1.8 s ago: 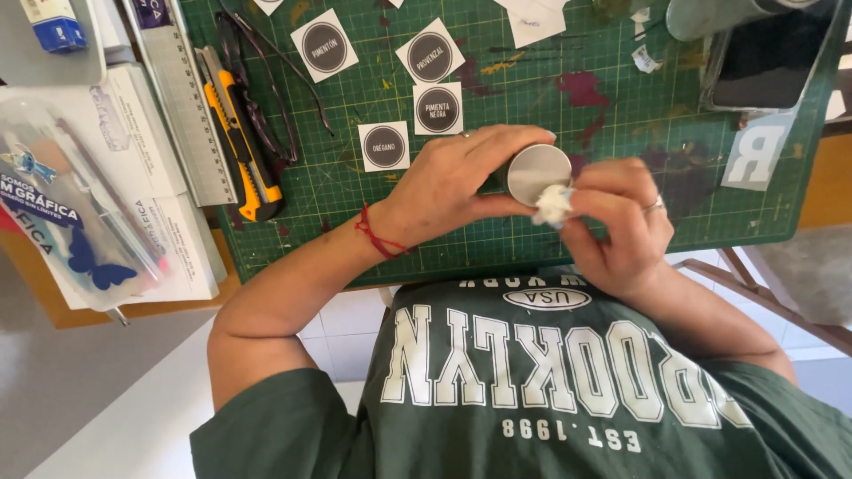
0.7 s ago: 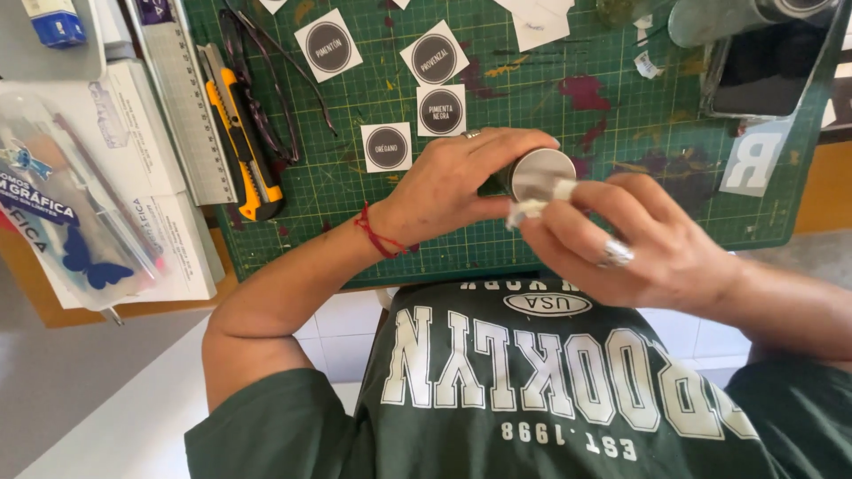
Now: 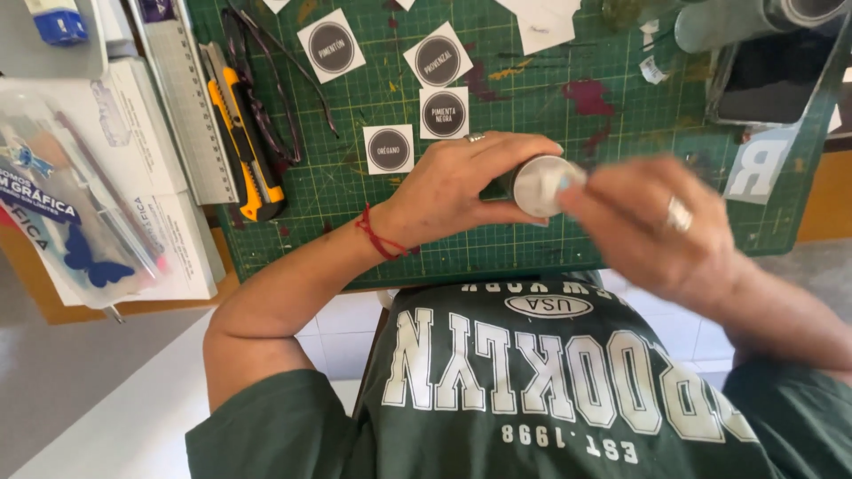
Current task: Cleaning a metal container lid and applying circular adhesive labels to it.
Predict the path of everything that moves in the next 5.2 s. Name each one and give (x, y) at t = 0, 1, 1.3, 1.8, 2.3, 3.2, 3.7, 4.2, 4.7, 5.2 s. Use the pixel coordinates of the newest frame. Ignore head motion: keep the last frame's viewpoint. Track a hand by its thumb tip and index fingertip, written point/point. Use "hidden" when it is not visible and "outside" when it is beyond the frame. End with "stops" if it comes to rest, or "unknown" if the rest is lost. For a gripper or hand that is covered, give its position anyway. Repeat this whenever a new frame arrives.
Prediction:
crumpled white cleaning wad: (554, 188) (538, 204) (557, 201) (506, 210) (560, 154) (530, 194) (546, 187) (506, 215) (536, 193) (509, 207)
left hand: (546, 222)/(554, 151) (545, 215)/(555, 154) (546, 223)/(555, 154) (533, 193)/(550, 155) (548, 223)/(547, 153) (552, 220)/(553, 155) (547, 221)/(553, 155) (541, 204)/(550, 152) (545, 220)/(551, 152) (547, 216)/(551, 155)
right hand: (574, 187)/(563, 187) (558, 211)/(540, 200) (581, 194)/(570, 193) (523, 212)/(517, 206) (584, 165)/(576, 153) (559, 204)/(550, 192) (561, 188)/(553, 184) (524, 224)/(528, 210) (555, 200)/(547, 187) (538, 212)/(530, 201)

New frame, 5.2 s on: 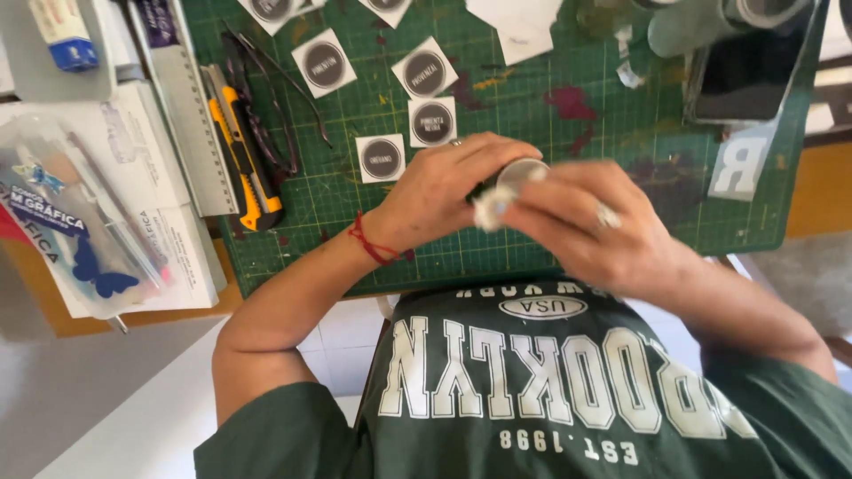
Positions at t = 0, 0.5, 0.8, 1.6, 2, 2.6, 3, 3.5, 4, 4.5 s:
crumpled white cleaning wad: (494, 206) (524, 191) (515, 204) (581, 141) (602, 134) hidden hidden hidden hidden hidden
round black PROVENZAL label: (425, 73) (425, 73) (425, 73) (425, 73) (425, 73) (425, 73) (424, 73) (483, 79) (508, 63) (506, 52)
white square label backing paper: (425, 73) (425, 73) (425, 73) (425, 73) (425, 73) (425, 73) (431, 73) (483, 76) (508, 62) (504, 49)
left hand: (532, 215)/(533, 156) (532, 220)/(535, 154) (528, 219)/(533, 154) (530, 214)/(532, 148) (477, 169)/(469, 87) (426, 84)/(399, 60) (411, 70)/(418, 46) (499, 84)/(493, 43) (489, 65)/(496, 71) (500, 76)/(503, 61)
right hand: (522, 210)/(513, 200) (542, 190)/(530, 184) (532, 204)/(527, 194) (631, 135)/(602, 134) (658, 130)/(620, 119) (593, 125)/(571, 123) (549, 77)/(537, 69) (513, 84)/(512, 70) (509, 88)/(525, 63) (523, 72)/(522, 58)

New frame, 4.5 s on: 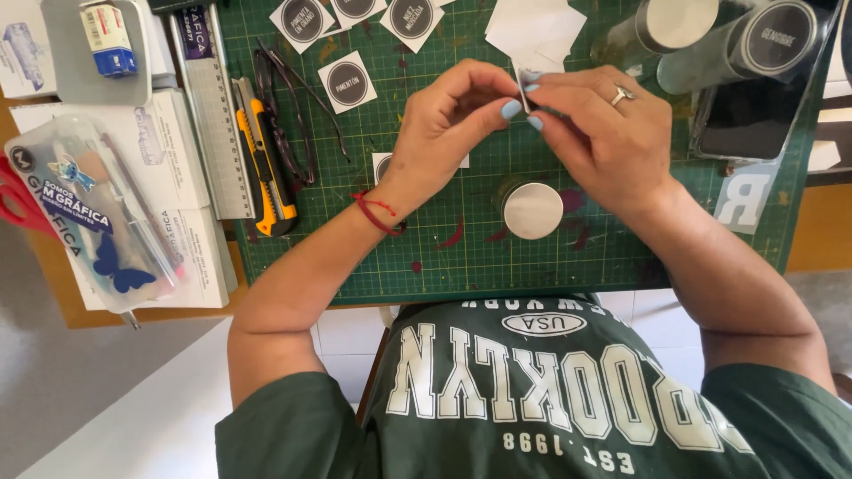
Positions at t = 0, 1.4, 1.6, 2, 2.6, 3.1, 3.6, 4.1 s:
round black PROVENZAL label: (522, 90) (531, 107) (529, 107) (529, 107) (533, 114) stops
white square label backing paper: (520, 88) (528, 102) (526, 102) (528, 104) stops
left hand: (514, 107)/(518, 94) (527, 124)/(527, 121) (524, 121)/(524, 120) (523, 120)/(525, 119) (526, 127)/(526, 127) (526, 130)/(527, 128) (524, 128)/(525, 128) (523, 123)/(530, 123)
right hand: (536, 105)/(535, 92) (539, 110)/(541, 107) (537, 110)/(537, 107) (538, 110)/(537, 109) (536, 122)/(543, 115) stops

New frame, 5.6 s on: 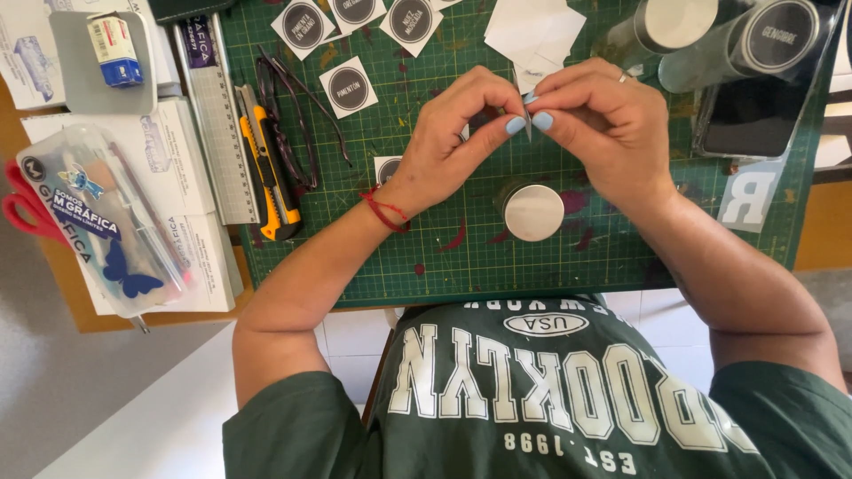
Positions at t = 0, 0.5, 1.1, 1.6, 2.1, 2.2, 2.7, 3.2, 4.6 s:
round black PROVENZAL label: (526, 113) (527, 113) (558, 93) (600, 82) (575, 106) (570, 109) (557, 147) (550, 210) (533, 217)
white square label backing paper: (523, 106) (524, 107) (526, 91) (530, 85) stops
left hand: (515, 117)/(521, 121) (521, 123)/(522, 122) (486, 97)/(490, 102) (472, 53)/(487, 37) (545, 115)/(568, 77) (538, 108)/(561, 78) (535, 113)/(566, 92) (520, 211)/(509, 210) (503, 194)/(488, 204)
right hand: (536, 114)/(534, 107) (537, 110)/(536, 112) (586, 91)/(583, 97) (652, 70)/(649, 75) (590, 136)/(587, 126) (575, 112)/(569, 130) (583, 140)/(600, 122) (574, 190)/(588, 202) (557, 191)/(571, 205)

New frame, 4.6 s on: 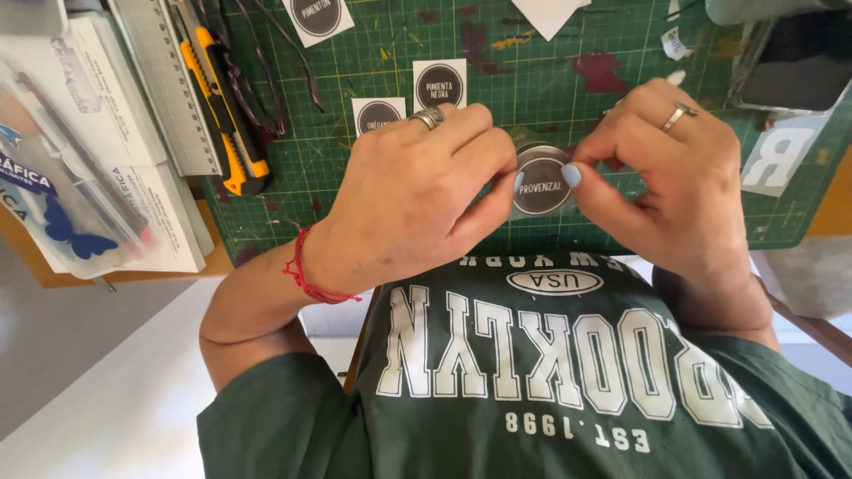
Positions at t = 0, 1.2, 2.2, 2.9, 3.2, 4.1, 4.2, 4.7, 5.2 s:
left hand: (506, 157)/(487, 168) (510, 158)/(487, 163) (510, 160)/(487, 165) (508, 163)/(484, 171) (466, 155)/(475, 146) (518, 183)/(539, 140) (522, 184)/(539, 141) stops
right hand: (571, 152)/(586, 170) (567, 149)/(590, 168) (565, 152)/(590, 169) (559, 154)/(594, 167) (581, 183)/(603, 148) (522, 259)/(537, 172) (522, 259)/(537, 173) (534, 258)/(560, 156) (554, 260)/(544, 168)

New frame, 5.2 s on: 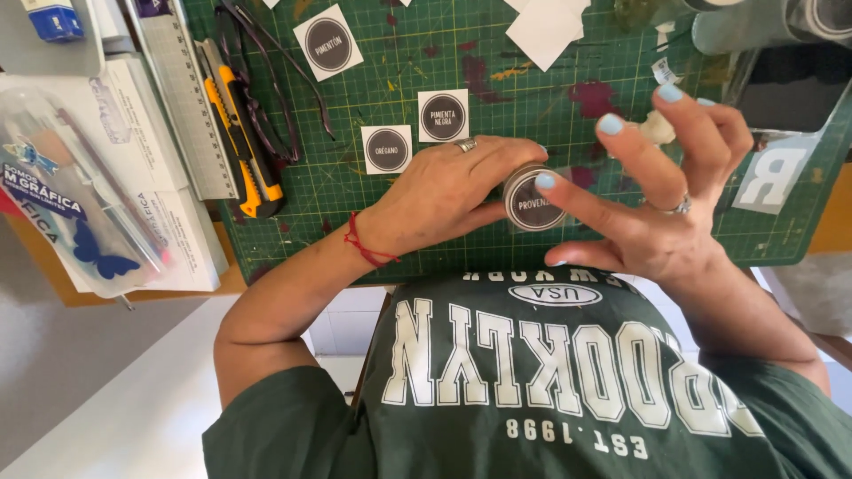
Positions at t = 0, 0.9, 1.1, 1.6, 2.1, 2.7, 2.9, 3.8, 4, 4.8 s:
right hand: (554, 269)/(541, 181) (558, 267)/(569, 196) (557, 277)/(568, 193) (540, 273)/(544, 173) (539, 300)/(533, 216) (528, 288)/(521, 200) (539, 291)/(535, 217) (540, 181)/(527, 166) (559, 160)/(526, 161) (513, 219)/(515, 216)

